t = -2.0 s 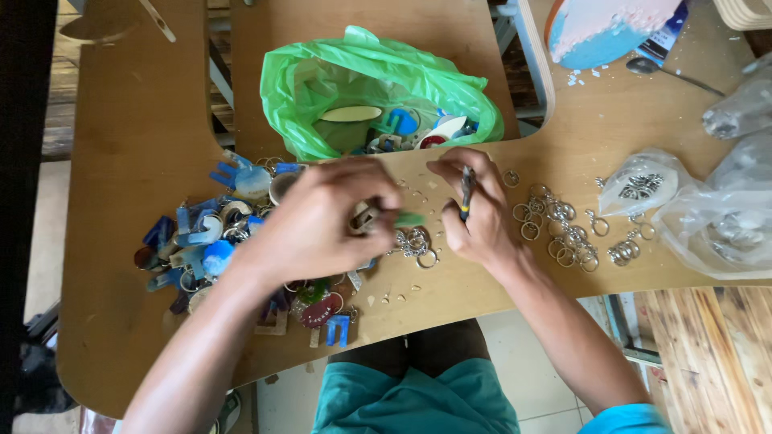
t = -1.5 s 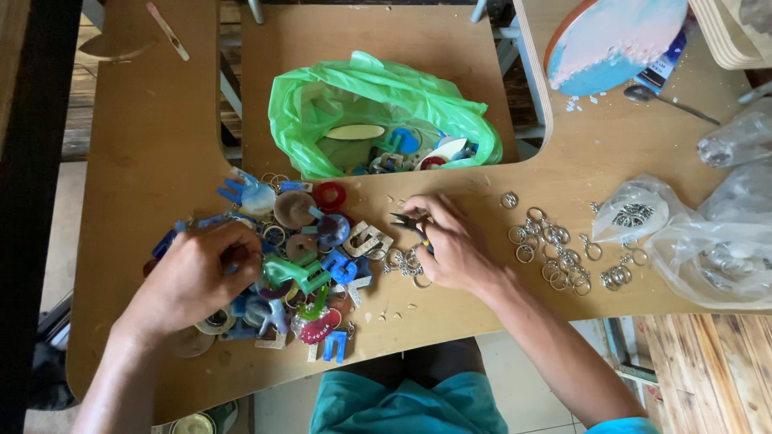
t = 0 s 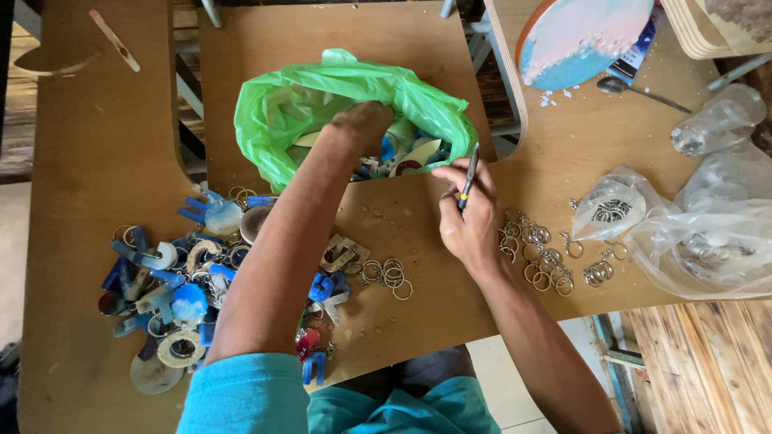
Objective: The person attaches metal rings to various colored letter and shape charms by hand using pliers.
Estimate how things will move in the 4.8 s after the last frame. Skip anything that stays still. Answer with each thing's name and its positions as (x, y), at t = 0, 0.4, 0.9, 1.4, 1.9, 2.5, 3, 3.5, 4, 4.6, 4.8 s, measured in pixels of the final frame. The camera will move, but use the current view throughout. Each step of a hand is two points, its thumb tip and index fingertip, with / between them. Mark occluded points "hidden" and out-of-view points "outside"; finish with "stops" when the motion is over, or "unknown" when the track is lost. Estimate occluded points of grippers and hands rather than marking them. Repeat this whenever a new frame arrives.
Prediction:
black and yellow pliers: (468, 177) (470, 175) (468, 174) (469, 172) (438, 173) (406, 174) (410, 165) (477, 172) (448, 263) (433, 272) (428, 274)
blue round charm: hidden hidden hidden (429, 118) hidden hidden (577, 173) (441, 208) (363, 209) (376, 221) (381, 224)
metal key ring with chain: hidden hidden hidden hidden hidden hidden (578, 201) (459, 246) (390, 241) stops
left hand: (374, 147)/(381, 131) (417, 138)/(420, 134) (418, 132)/(426, 125) (430, 139)/(437, 133) (555, 207)/(550, 206) (525, 202)/(531, 208) (577, 199)/(576, 195) (462, 235)/(471, 223) (386, 235)/(394, 219) (385, 226)/(387, 202) (386, 231)/(387, 204)
right hand: (451, 192)/(435, 173) (452, 191)/(434, 174) (452, 190)/(434, 173) (451, 188)/(434, 174) (435, 198)/(436, 189) (460, 199)/(464, 187) (474, 194)/(474, 179) (457, 190)/(441, 175) (397, 244)/(397, 239) (389, 242)/(394, 249) (393, 239)/(399, 252)

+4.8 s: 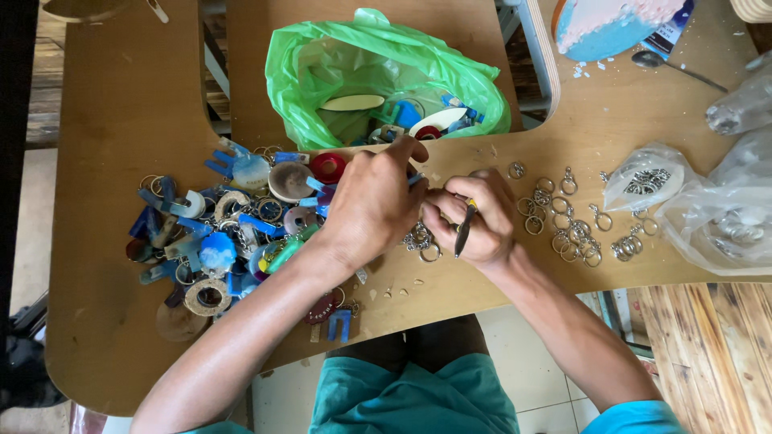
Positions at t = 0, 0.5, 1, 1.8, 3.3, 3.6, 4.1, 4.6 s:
black and yellow pliers: (464, 225) (496, 188) (483, 187) (446, 191) (453, 216) (451, 222) (449, 223) (451, 215)
blue round charm: (414, 178) (408, 182) (396, 164) (387, 166) (390, 179) (405, 189) (413, 196) (416, 193)
metal key ring with chain: (426, 197) (432, 195) (425, 181) (415, 188) (434, 213) (430, 218) (430, 217) (432, 202)
left hand: (419, 185)/(421, 158) (426, 192)/(432, 183) (424, 180)/(426, 167) (419, 174)/(416, 162) (396, 198)/(412, 164) (413, 203)/(426, 185) (416, 210)/(434, 192) (403, 194)/(432, 181)
right hand: (431, 188)/(435, 203) (441, 187)/(445, 184) (458, 180)/(439, 176) (445, 196)/(433, 201) (445, 208)/(451, 226) (438, 210)/(444, 227) (440, 212)/(442, 230) (437, 227)/(432, 240)

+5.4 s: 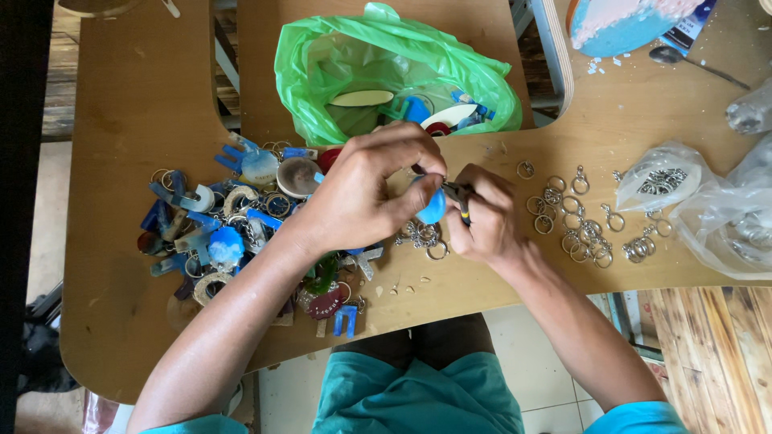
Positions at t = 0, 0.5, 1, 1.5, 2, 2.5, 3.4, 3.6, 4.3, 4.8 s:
black and yellow pliers: (460, 199) (461, 191) (459, 194) (465, 201) (473, 195) (471, 190) (556, 145) (561, 136) (558, 130) (556, 129)
blue round charm: (431, 205) (446, 194) (439, 199) (451, 204) (439, 209) (202, 239) (214, 237) stops
left hand: (435, 175)/(437, 180) (443, 170)/(441, 170) (445, 170)/(442, 169) (452, 178)/(446, 177) (429, 186)/(426, 190) (181, 216)/(191, 211) (412, 131)/(403, 127) (445, 107)/(445, 104) (461, 96)/(467, 91) (454, 117)/(455, 114)
right hand: (454, 197)/(460, 207) (448, 186)/(443, 162) (447, 194)/(441, 168) (451, 197)/(463, 213) (442, 204)/(430, 167) (440, 206)/(421, 175) (509, 150)/(502, 121) (519, 139)/(512, 114) (520, 136)/(507, 111) (519, 132)/(505, 112)

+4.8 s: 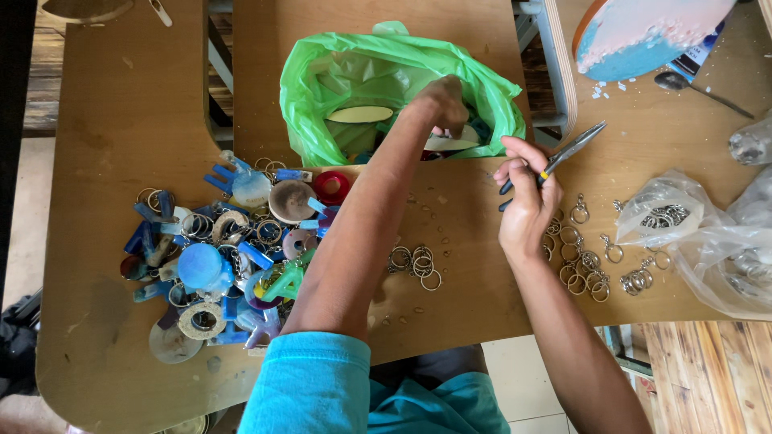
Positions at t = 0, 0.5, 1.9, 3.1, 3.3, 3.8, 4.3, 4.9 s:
black and yellow pliers: (556, 163) (554, 162) (474, 163) (471, 153) (474, 150) (473, 157) (489, 128) (502, 176)
left hand: (452, 136)/(453, 133) (450, 131)/(461, 119) (576, 209)/(576, 207) (566, 193)/(579, 184) (562, 191)/(578, 176) (552, 209)/(560, 203) (609, 194)/(624, 186) (465, 189)/(477, 179)
right hand: (518, 163)/(505, 142) (517, 162)/(503, 142) (455, 174)/(447, 158) (450, 175)/(441, 159) (451, 176)/(444, 159) (449, 175)/(442, 157) (472, 184)/(472, 155) (456, 206)/(446, 187)

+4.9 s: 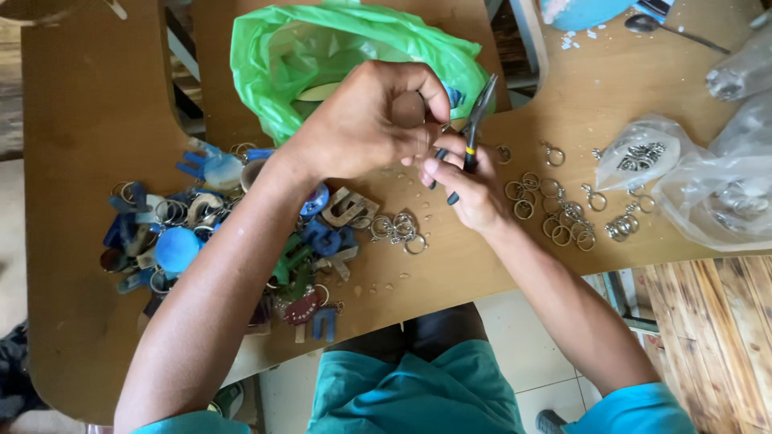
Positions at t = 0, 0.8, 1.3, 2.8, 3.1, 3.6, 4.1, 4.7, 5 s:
black and yellow pliers: (473, 133) (477, 139) (486, 138) (412, 184) (414, 186) (416, 189) (415, 189) (432, 195) (429, 202)
whitish round charm: (408, 110) (382, 113) (384, 152) (365, 157) (363, 159) (357, 163) (359, 166) (359, 160) (365, 153)
metal key ring with chain: (442, 130) (416, 148) (419, 155) (392, 163) (391, 166) (391, 165) (391, 165) (409, 179) (405, 192)
left hand: (430, 142)/(439, 129) (402, 145)/(412, 131) (405, 173)/(412, 157) (379, 166)/(378, 163) (368, 160)/(378, 158) (373, 163)/(381, 166) (369, 164)/(381, 164) (389, 175)/(394, 165) (370, 174)/(372, 129)
right hand: (430, 168)/(419, 152) (423, 166)/(422, 157) (427, 159)/(431, 153) (414, 206)/(399, 201) (413, 204)/(408, 211) (416, 203)/(407, 210) (414, 207)/(409, 210) (423, 197)/(419, 208) (420, 207)/(416, 215)

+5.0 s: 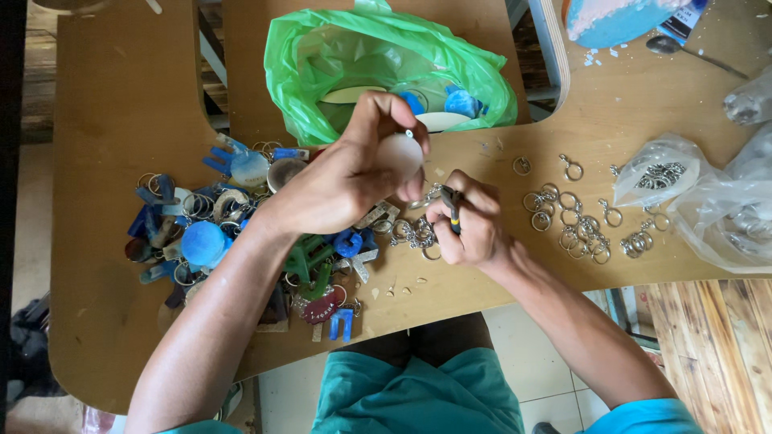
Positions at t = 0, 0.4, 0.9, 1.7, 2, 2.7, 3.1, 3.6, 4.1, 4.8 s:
black and yellow pliers: (451, 207) (454, 214) (450, 215) (457, 202) (458, 199) (455, 203) (454, 199) (458, 201) (457, 201) (469, 200)
whitish round charm: (399, 157) (414, 176) (419, 182) (417, 180) (435, 190) (435, 202) (437, 203) (441, 203) (440, 206) (442, 214)
metal key ring with chain: (428, 197) (429, 204) (430, 204) (438, 186) (447, 180) (443, 189) (447, 187) (449, 187) (446, 186) (451, 196)
left hand: (402, 177)/(410, 133) (393, 184)/(435, 174) (396, 185)/(440, 181) (384, 180)/(426, 168) (442, 215)/(439, 170) (427, 182)/(432, 186) (436, 179)/(441, 180) (440, 181)/(441, 180) (438, 183)/(439, 179) (444, 188)/(449, 186)
right hand: (443, 211)/(438, 220) (445, 216)/(440, 224) (442, 220)/(432, 223) (444, 210)/(438, 220) (444, 205)/(441, 208) (448, 202)/(459, 214) (443, 201)/(430, 172) (446, 202)/(449, 185) (454, 203)/(462, 206) (451, 201)/(435, 164)

